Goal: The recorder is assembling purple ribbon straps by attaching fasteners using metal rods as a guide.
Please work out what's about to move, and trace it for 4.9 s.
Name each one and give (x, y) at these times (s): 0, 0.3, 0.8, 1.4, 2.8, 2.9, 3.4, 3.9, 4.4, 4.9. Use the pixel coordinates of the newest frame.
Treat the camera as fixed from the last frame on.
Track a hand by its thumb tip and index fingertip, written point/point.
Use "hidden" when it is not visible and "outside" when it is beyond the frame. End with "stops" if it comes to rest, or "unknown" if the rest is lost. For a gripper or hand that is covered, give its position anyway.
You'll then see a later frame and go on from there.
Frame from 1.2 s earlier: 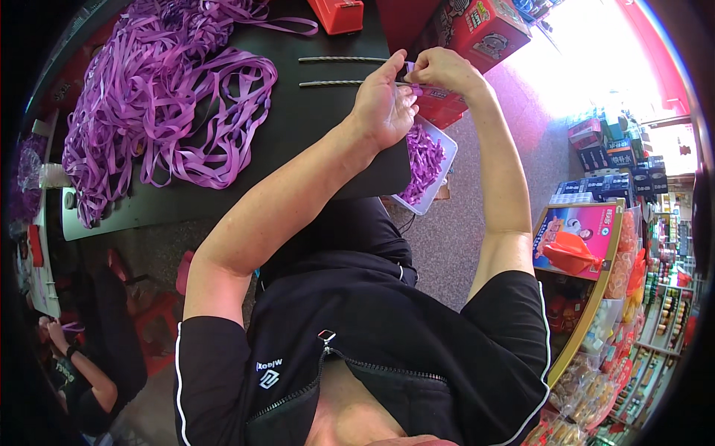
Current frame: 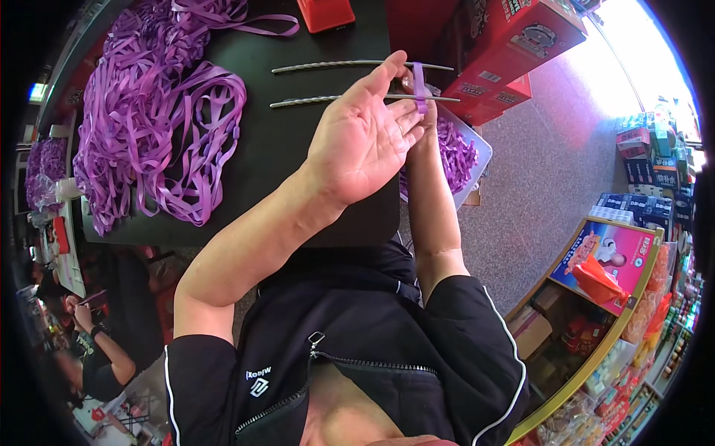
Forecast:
right hand: (405, 74)/(393, 68) (413, 70)/(399, 70) (418, 82)/(411, 83) (442, 74)/(427, 83) (409, 80)/(398, 71) (408, 82)/(399, 73) (426, 73)/(421, 68) (443, 91)/(439, 83) (460, 93)/(456, 84) (440, 78)/(432, 85)

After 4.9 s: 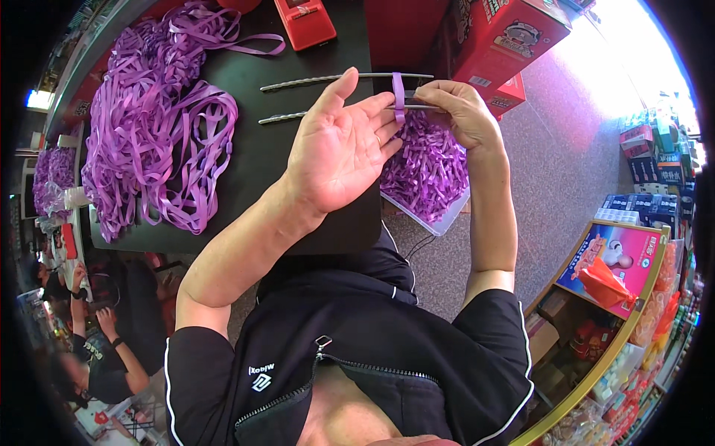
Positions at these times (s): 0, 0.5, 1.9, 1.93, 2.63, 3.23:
right hand: (423, 87)/(416, 94) (396, 101)/(383, 99) (415, 70)/(425, 74) (416, 69)/(427, 73) (409, 84)/(419, 86) (417, 90)/(425, 88)

